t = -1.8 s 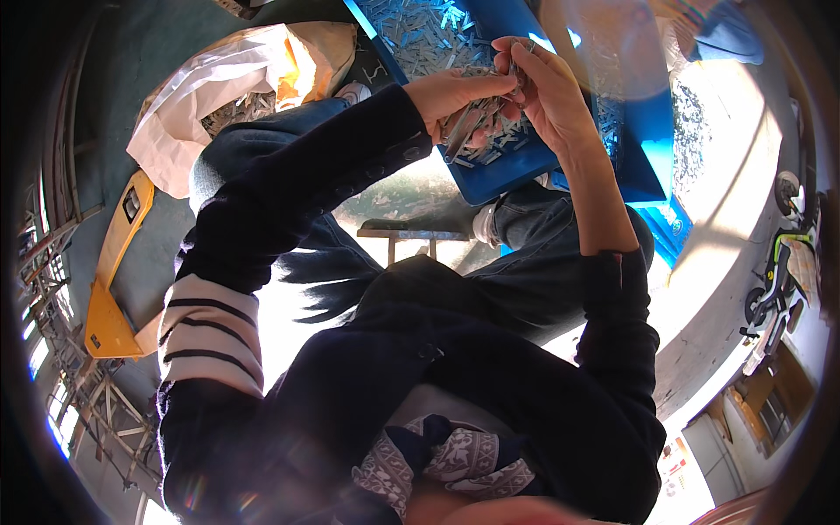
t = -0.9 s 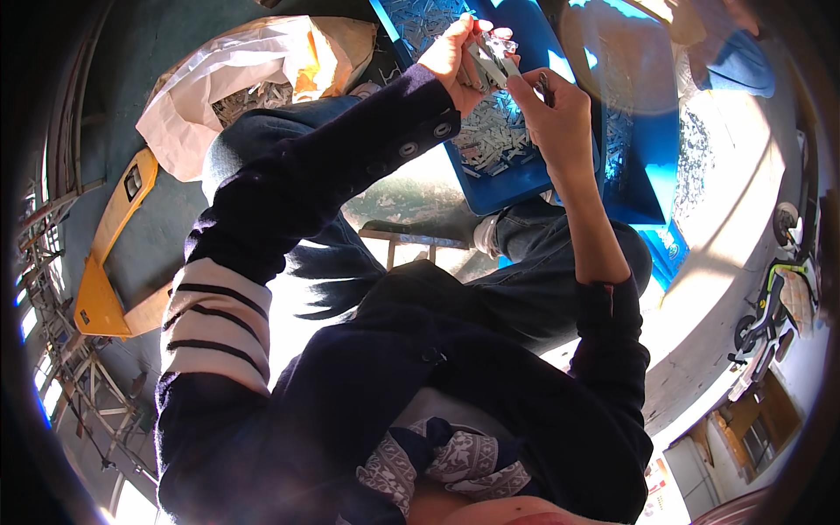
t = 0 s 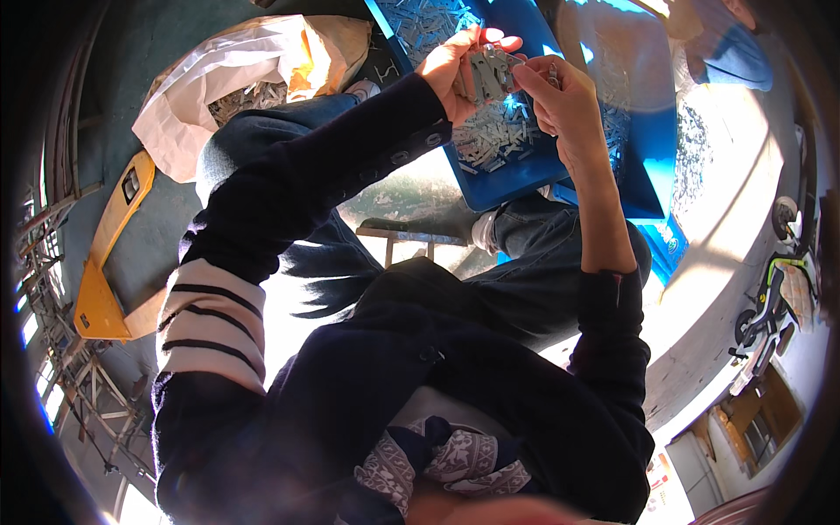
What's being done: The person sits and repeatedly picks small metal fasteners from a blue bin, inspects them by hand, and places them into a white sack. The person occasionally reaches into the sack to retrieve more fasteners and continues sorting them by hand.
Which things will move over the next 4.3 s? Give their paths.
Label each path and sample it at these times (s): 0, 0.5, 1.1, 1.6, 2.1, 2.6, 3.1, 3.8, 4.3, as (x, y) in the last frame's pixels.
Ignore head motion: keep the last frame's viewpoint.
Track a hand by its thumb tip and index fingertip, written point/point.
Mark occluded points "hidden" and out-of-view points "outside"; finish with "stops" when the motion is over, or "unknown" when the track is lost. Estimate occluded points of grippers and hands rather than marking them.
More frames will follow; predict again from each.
bunch of flat grey metal fasteners: (488, 74) (494, 95) (490, 110) (492, 116) (499, 119) (495, 131) (496, 130) (494, 140) (491, 115)
small bunch of flat metal fasteners: (554, 81) (562, 75) (555, 74) (564, 72) (552, 79) (541, 86) (571, 79) (529, 99) (594, 94)
left hand: (476, 26)/(497, 41) (495, 47)/(515, 62) (511, 67)/(523, 82) (511, 64)/(524, 87) (489, 49)/(545, 103) (492, 51)/(544, 107) (501, 57)/(546, 127) (496, 57)/(536, 109) (493, 50)/(539, 103)
right hand: (520, 72)/(519, 73) (533, 64)/(530, 66) (525, 67)/(523, 68) (535, 66)/(531, 70) (622, 67)/(619, 63) (506, 92)/(505, 91) (573, 51)/(561, 58) (499, 111)/(507, 105) (567, 98)/(569, 100)

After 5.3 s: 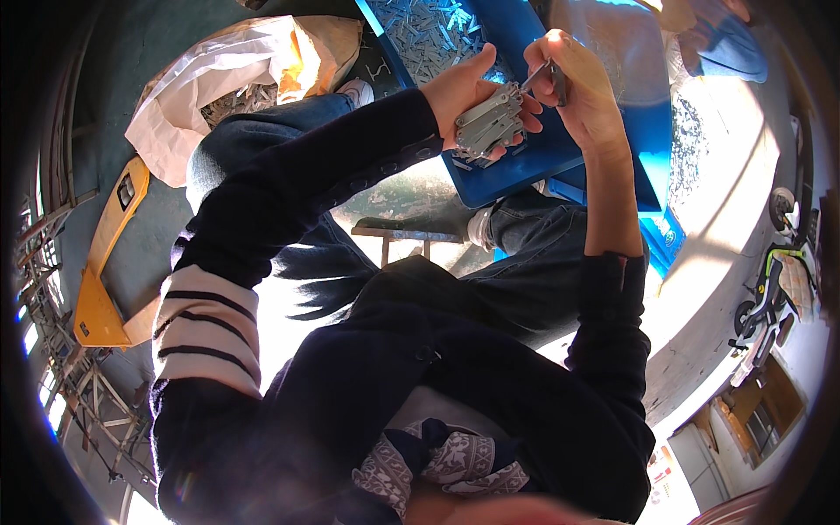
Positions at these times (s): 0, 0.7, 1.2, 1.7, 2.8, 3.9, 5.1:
bunch of flat grey metal fasteners: (490, 121) (490, 126) (489, 125) (491, 123) (487, 125) (485, 85) (468, 76)
small bunch of flat metal fasteners: (556, 84) (539, 88) (539, 75) (571, 86) (538, 74) (562, 113) (605, 117)
left hand: (485, 42)/(534, 106) (485, 43)/(534, 99) (488, 47)/(533, 102) (494, 47)/(540, 112) (491, 44)/(534, 100) (498, 56)/(517, 58) (471, 42)/(499, 42)
right hand: (552, 45)/(536, 59) (507, 101)/(506, 100) (506, 90)/(507, 87) (583, 52)/(565, 48) (504, 84)/(503, 81) (567, 50)/(547, 48) (625, 59)/(617, 64)

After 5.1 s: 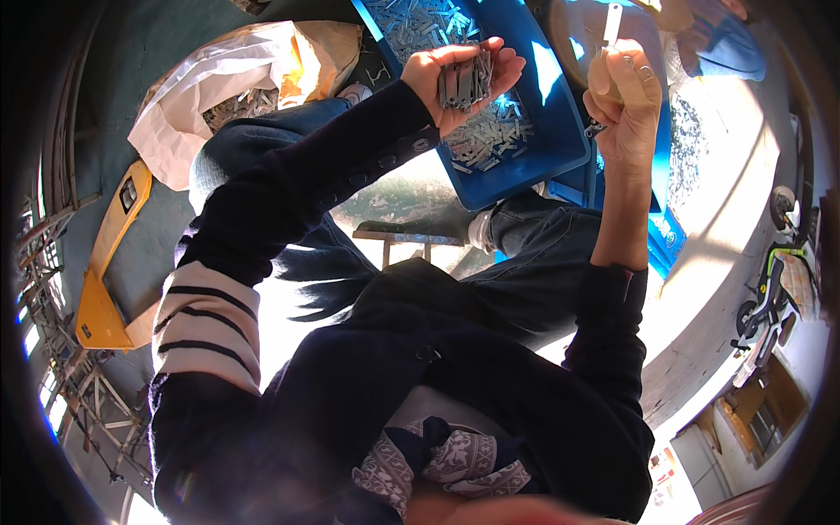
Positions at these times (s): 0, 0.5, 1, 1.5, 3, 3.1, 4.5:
bunch of flat grey metal fasteners: (465, 80) (462, 74) (485, 70) (488, 73) (625, 286) (623, 289) (609, 285)
small bunch of flat metal fasteners: (600, 118) (549, 106) (545, 86) (596, 121) (546, 263) (549, 260) hidden
left hand: (467, 46)/(495, 46) (460, 44)/(473, 44) (484, 36)/(503, 37) (484, 23)/(531, 43) (641, 291)/(643, 279) (637, 294)/(640, 282) (618, 290)/(621, 286)
right hand: (618, 60)/(610, 65) (530, 74)/(514, 69) (516, 71)/(527, 76) (598, 63)/(589, 61) (554, 260)/(554, 259) (558, 257)/(558, 255) (603, 314)/(608, 305)

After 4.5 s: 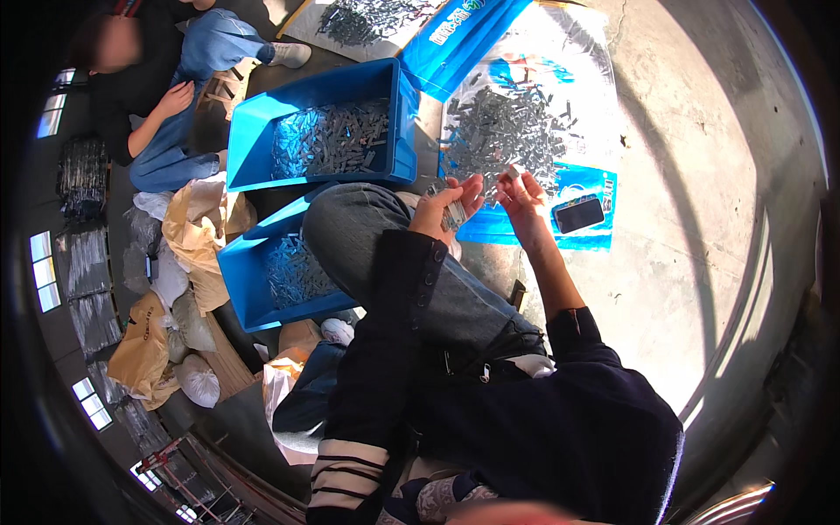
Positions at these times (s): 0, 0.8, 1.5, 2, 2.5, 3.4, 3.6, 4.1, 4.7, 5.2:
bunch of flat grey metal fasteners: (448, 207) (408, 259) (273, 356) (264, 348) (273, 334) (275, 342) (276, 341) (266, 361) (273, 347) (276, 343)
left hand: (458, 189)/(454, 183) (350, 223)/(422, 219) (249, 359)/(258, 340) (243, 358)/(243, 327) (255, 341)/(257, 319) (258, 353)/(254, 326) (256, 352)/(256, 325) (254, 363)/(240, 351) (251, 366)/(253, 328) (255, 355)/(255, 325)
right hand: (516, 182)/(511, 169) (422, 176)/(398, 186) (249, 349)/(241, 356) (269, 351)/(262, 340) (262, 336)/(266, 333) (267, 345)/(274, 340) (264, 338)/(271, 335) (266, 331)/(265, 329) (273, 350)/(279, 343) (253, 326)/(260, 324)

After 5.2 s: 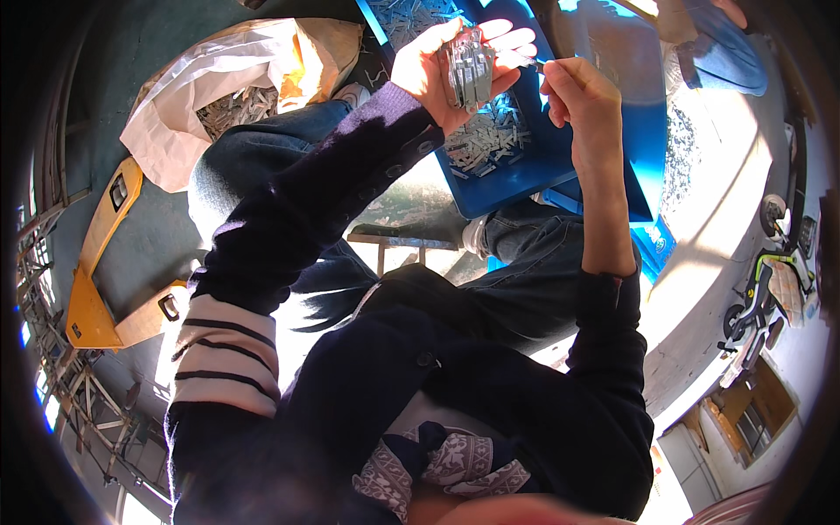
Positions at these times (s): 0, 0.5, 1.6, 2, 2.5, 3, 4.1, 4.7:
small bunch of flat metal fasteners: hidden hidden hidden (526, 100) (535, 97) (538, 75) (549, 81) (535, 92)
left hand: (446, 19)/(493, 25) (449, 17)/(494, 31) (443, 20)/(515, 46) (442, 17)/(516, 41) (433, 15)/(505, 35) (444, 15)/(508, 34) (448, 18)/(501, 38) (450, 25)/(506, 44)
right hand: (549, 65)/(543, 74) (568, 59)/(549, 69) (471, 104)/(500, 100) (484, 94)/(505, 93) (497, 86)/(507, 84) (558, 60)/(539, 61) (574, 58)/(550, 52) (495, 90)/(507, 94)

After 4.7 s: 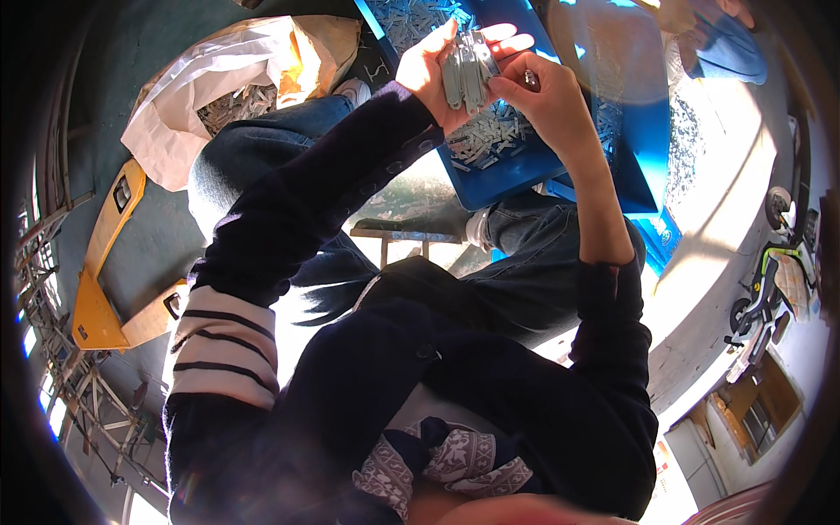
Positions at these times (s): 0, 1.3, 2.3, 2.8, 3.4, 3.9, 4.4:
bunch of flat grey metal fasteners: (467, 70) (476, 98) (477, 83) (473, 91) (482, 101) (481, 95) (478, 92)
small bunch of flat metal fasteners: (530, 80) (569, 115) (540, 87) hidden hidden hidden hidden
left hand: (442, 16)/(500, 34) (498, 68)/(517, 68) (457, 32)/(518, 51) (476, 45)/(520, 59) (479, 47)/(524, 79) (480, 48)/(519, 75) (488, 48)/(527, 65)
right hand: (490, 79)/(502, 83) (539, 57)/(532, 52) (499, 86)/(502, 89) (582, 58)/(574, 59) (510, 79)/(514, 76) (512, 84)/(520, 73) (564, 56)/(560, 62)

